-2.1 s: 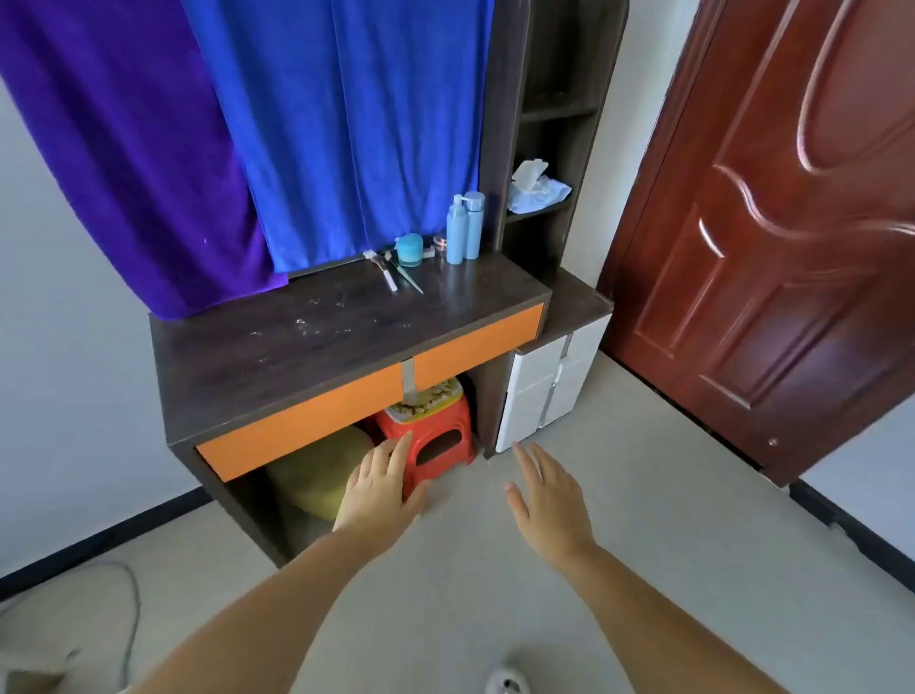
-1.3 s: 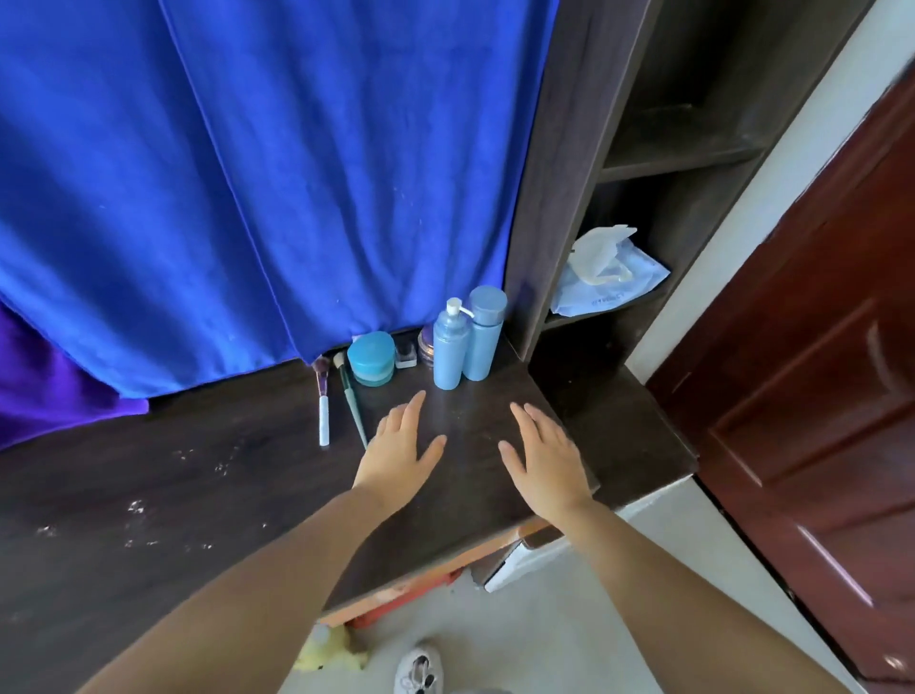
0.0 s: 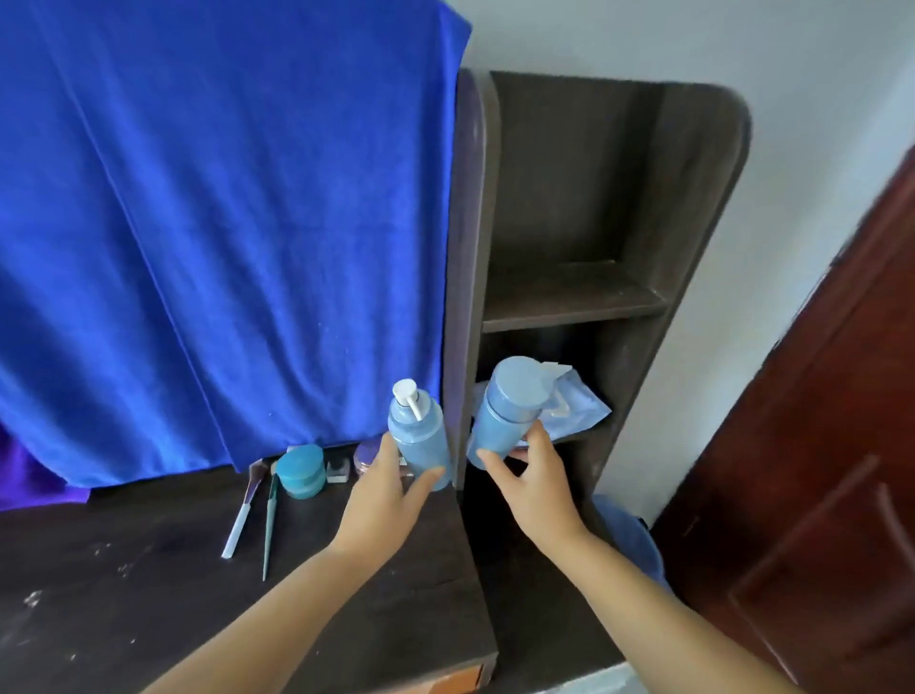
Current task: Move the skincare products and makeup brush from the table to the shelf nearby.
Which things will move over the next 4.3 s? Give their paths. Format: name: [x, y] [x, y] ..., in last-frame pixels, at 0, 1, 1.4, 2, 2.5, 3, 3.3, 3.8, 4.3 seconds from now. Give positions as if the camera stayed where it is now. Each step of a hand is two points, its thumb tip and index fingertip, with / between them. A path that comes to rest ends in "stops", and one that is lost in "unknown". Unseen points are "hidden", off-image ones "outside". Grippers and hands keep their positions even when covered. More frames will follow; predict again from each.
light blue pump bottle: [419, 435] [581, 226] stops
light blue capped bottle: [506, 412] [626, 224] [621, 222] [617, 212] [614, 233] stops
purple jar with rose-gold lid: [367, 455] [367, 455] [367, 455] [367, 455] [367, 455] [367, 455] [367, 455] [384, 457] [383, 477]
left hand: [437, 469]/[421, 434] [605, 241]/[575, 219] [594, 248]/[573, 216] [586, 235]/[567, 213] [591, 241]/[559, 206] [536, 350]/[514, 307] [398, 457]/[382, 429] [395, 467]/[372, 433] [392, 480]/[370, 451]
right hand: [476, 452]/[494, 420] [617, 246]/[636, 225] [622, 249]/[654, 206] [620, 238]/[642, 212] [626, 248]/[654, 216] [547, 337]/[566, 308] [454, 442]/[471, 418] [400, 473]/[418, 436] [401, 482]/[413, 450]

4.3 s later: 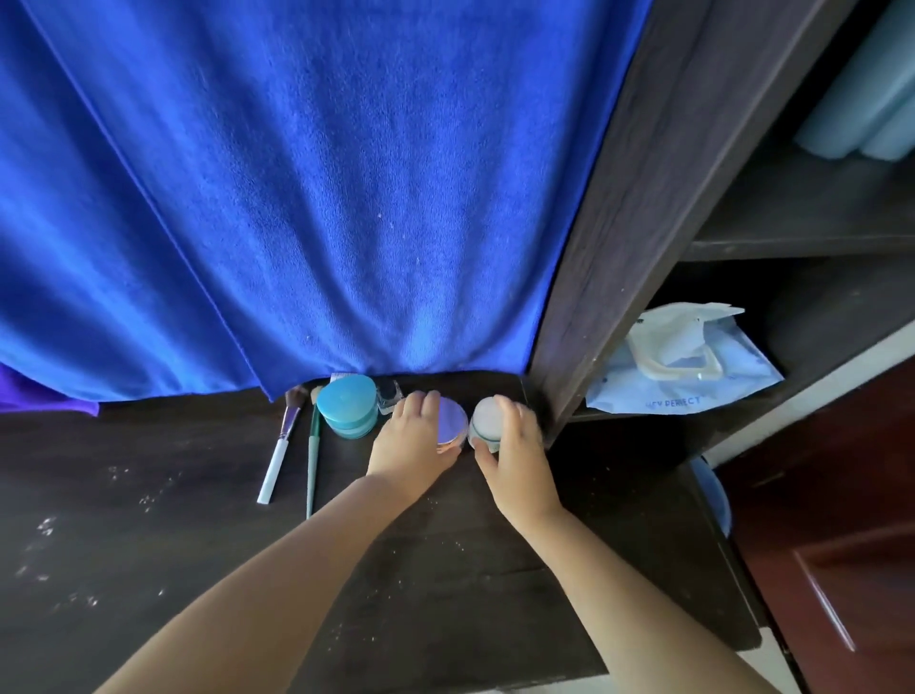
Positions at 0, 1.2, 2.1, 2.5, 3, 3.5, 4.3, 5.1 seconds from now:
purple jar with rose-gold lid: [448, 424] [884, 165] [876, 167] stops
small white jar with blue band: [488, 422] outside stops
teal cream jar: [347, 405] [347, 405] [347, 405] [352, 403] [359, 408] [523, 396] [858, 56] [795, 113]
small glass bottle with black cap: [387, 396] [387, 396] [387, 396] [387, 396] [410, 412] [621, 373] outside outside
left hand: [463, 434]/[435, 392] outside/[904, 105] [504, 377]/[498, 346] [365, 430]/[333, 382] [374, 425]/[344, 381] [562, 439]/[519, 342] outside outside
right hand: [475, 440]/[493, 399] outside [601, 399]/[586, 369] [400, 416]/[401, 374] [402, 422]/[416, 400] [615, 406]/[637, 357] outside outside

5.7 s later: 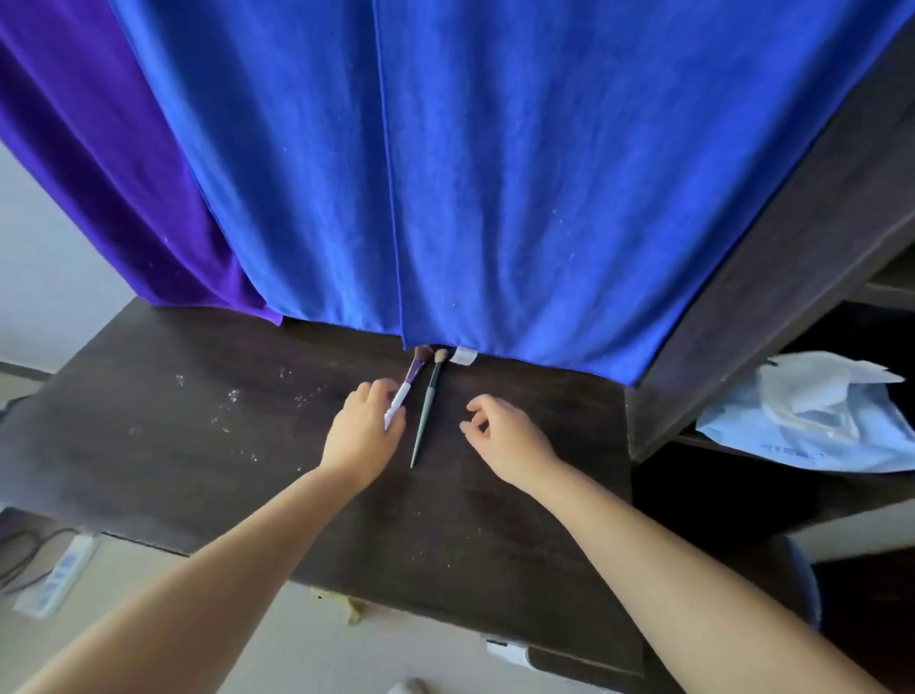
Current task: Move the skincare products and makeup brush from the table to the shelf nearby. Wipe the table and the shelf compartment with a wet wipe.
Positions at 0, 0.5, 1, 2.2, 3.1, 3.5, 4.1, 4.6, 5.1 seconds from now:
white-handled makeup brush: [405, 388] [403, 389] [619, 312] hidden outside outside outside outside hidden
green-handled makeup brush: [427, 403] [437, 410] [734, 356] outside outside outside outside outside hidden
white wet wipe: hidden hidden hidden hidden hidden [792, 398] [870, 498] [580, 521] [563, 543]
left hand: [397, 407]/[394, 387] [390, 395]/[383, 398] [628, 358]/[630, 360] outside [809, 404]/[774, 378] [764, 396]/[748, 393] [743, 508]/[729, 489] [468, 584]/[454, 567] [424, 534]/[418, 516]
right hand: [466, 419]/[470, 406] [437, 406]/[451, 408] [720, 386]/[724, 386] outside [837, 412]/[829, 389] [814, 393]/[801, 387] [853, 452]/outside [597, 540]/[592, 517] [543, 520]/[556, 475]

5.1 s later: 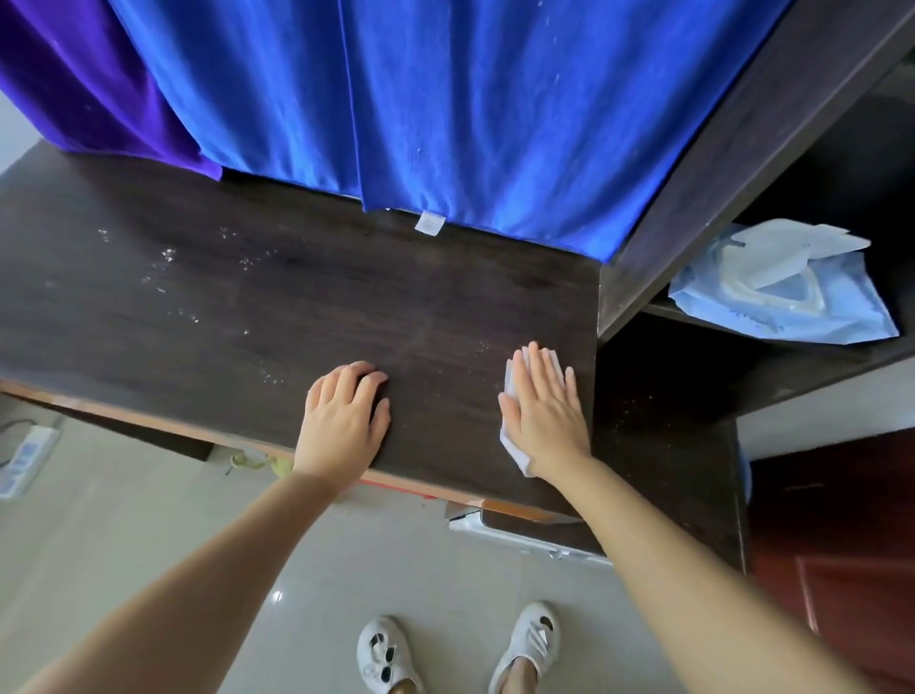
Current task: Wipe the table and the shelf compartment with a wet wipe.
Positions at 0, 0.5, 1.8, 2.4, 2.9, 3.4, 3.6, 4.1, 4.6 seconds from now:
white wet wipe: [523, 411] [507, 420] [515, 299] [548, 302] [403, 268] [249, 243] [316, 261] [210, 357] [345, 351]
left hand: [381, 395]/[376, 382] [358, 389]/[360, 381] [333, 365]/[327, 347] [330, 364]/[327, 346] [247, 347]/[258, 322] [144, 329]/[161, 301] [146, 331]/[164, 303] [124, 319]/[150, 293] [24, 313]/[52, 294]
right hand: [504, 388]/[522, 348] [493, 403]/[493, 366] [504, 283]/[531, 260] [532, 293]/[553, 267] [373, 272]/[381, 242] [202, 250]/[224, 220] [282, 271]/[292, 235] [150, 374]/[189, 343] [306, 335]/[347, 309]

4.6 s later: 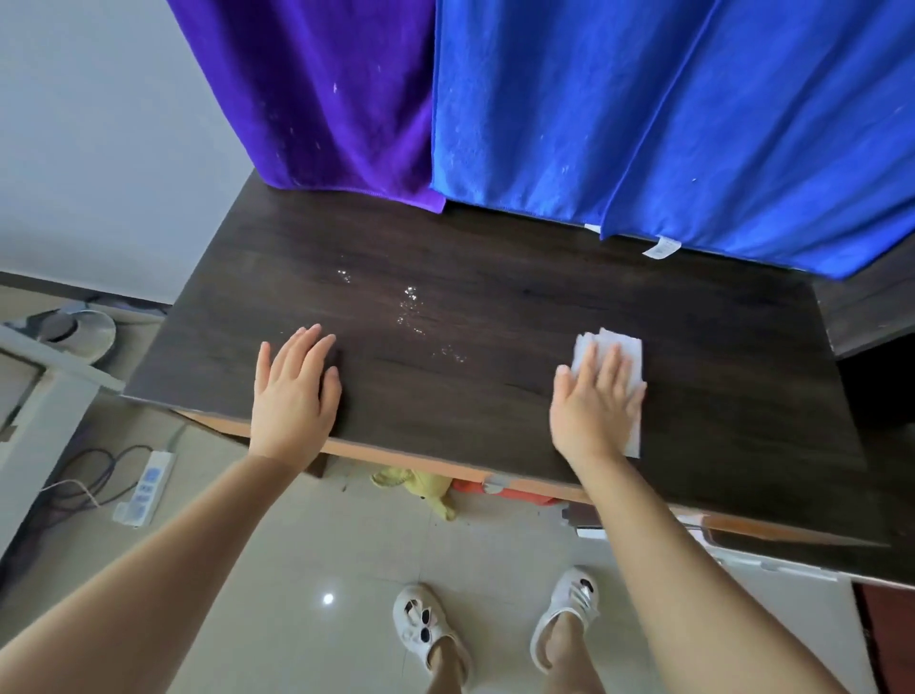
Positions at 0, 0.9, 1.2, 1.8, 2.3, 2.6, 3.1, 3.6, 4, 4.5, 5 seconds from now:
white wet wipe: [610, 384] [336, 332] [538, 292] [523, 289] [355, 277] [449, 263] [235, 273] [290, 337] [390, 372] [593, 428] [843, 467]
left hand: [329, 366]/[326, 341] [272, 354]/[273, 338] [242, 336]/[236, 325] [244, 335]/[234, 320] [200, 336]/[203, 315] [205, 320]/[207, 287] [127, 287]/[175, 283] [113, 286]/[164, 286] [246, 338]/[265, 329] [508, 407]/[509, 381] [739, 480]/[730, 461]
right hand: [568, 369]/[598, 340] [298, 362]/[292, 317] [500, 289]/[518, 259] [487, 294]/[503, 256] [320, 296]/[330, 260] [412, 241]/[450, 231] [195, 300]/[206, 257] [239, 342]/[283, 315] [353, 388]/[367, 355] [560, 439]/[568, 402] [858, 484]/[852, 448]

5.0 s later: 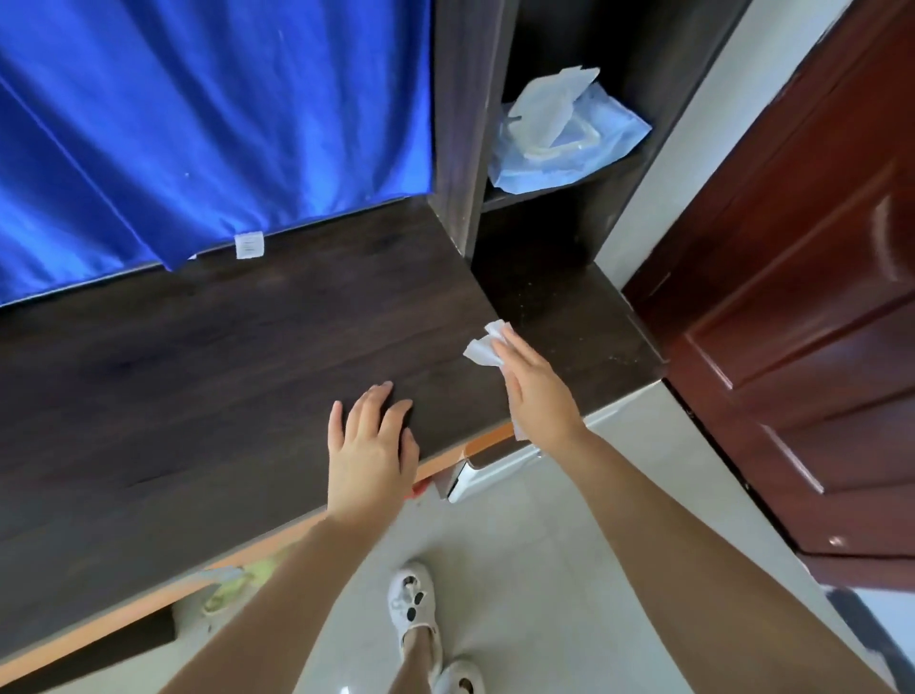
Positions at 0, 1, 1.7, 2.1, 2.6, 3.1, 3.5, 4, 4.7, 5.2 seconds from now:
white wet wipe: [493, 355] [593, 309] [529, 355] [510, 301] [472, 280] [477, 280] [538, 255] [490, 327] [475, 456] [616, 352]
left hand: [400, 429]/[403, 409] [573, 416]/[566, 398] [571, 432]/[554, 412] [560, 394]/[553, 393] [562, 394]/[554, 388] [561, 394]/[552, 389] [559, 394]/[550, 391] [561, 472]/[546, 443] [503, 485]/[473, 459] [565, 455]/[548, 431]
right hand: [506, 363]/[494, 334] [588, 327]/[576, 304] [538, 375]/[513, 354] [510, 322]/[497, 294] [469, 296]/[457, 271] [476, 294]/[469, 265] [528, 272]/[529, 248] [498, 349]/[476, 325] [512, 488]/[482, 469] [615, 373]/[609, 353]

